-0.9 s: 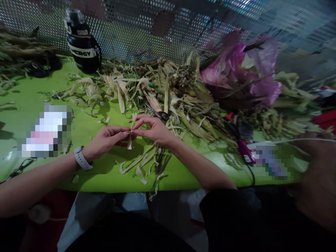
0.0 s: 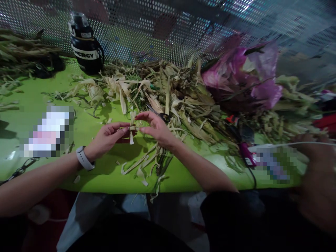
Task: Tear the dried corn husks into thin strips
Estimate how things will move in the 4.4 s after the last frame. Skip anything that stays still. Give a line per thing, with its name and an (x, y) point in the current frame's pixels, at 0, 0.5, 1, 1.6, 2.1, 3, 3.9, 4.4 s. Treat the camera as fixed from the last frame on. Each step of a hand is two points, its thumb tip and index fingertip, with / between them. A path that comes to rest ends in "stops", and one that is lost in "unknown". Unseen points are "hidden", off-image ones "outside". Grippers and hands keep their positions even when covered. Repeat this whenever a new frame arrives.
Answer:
small pale corn husk piece: (132, 129) (132, 130) (133, 132) (132, 134) (132, 131) (131, 125) (128, 123) (128, 123)
left hand: (129, 130)/(133, 127) (130, 132)/(132, 131) (130, 131)/(133, 131) (131, 135)/(135, 134) (126, 135)/(131, 129) (126, 138)/(138, 128) (124, 136)/(138, 126) (124, 136)/(136, 125)
right hand: (137, 132)/(136, 119) (131, 135)/(128, 129) (136, 137)/(125, 128) (134, 135)/(129, 133) (135, 135)/(133, 135) (135, 128)/(130, 134) (133, 132)/(134, 135) (133, 132)/(133, 133)

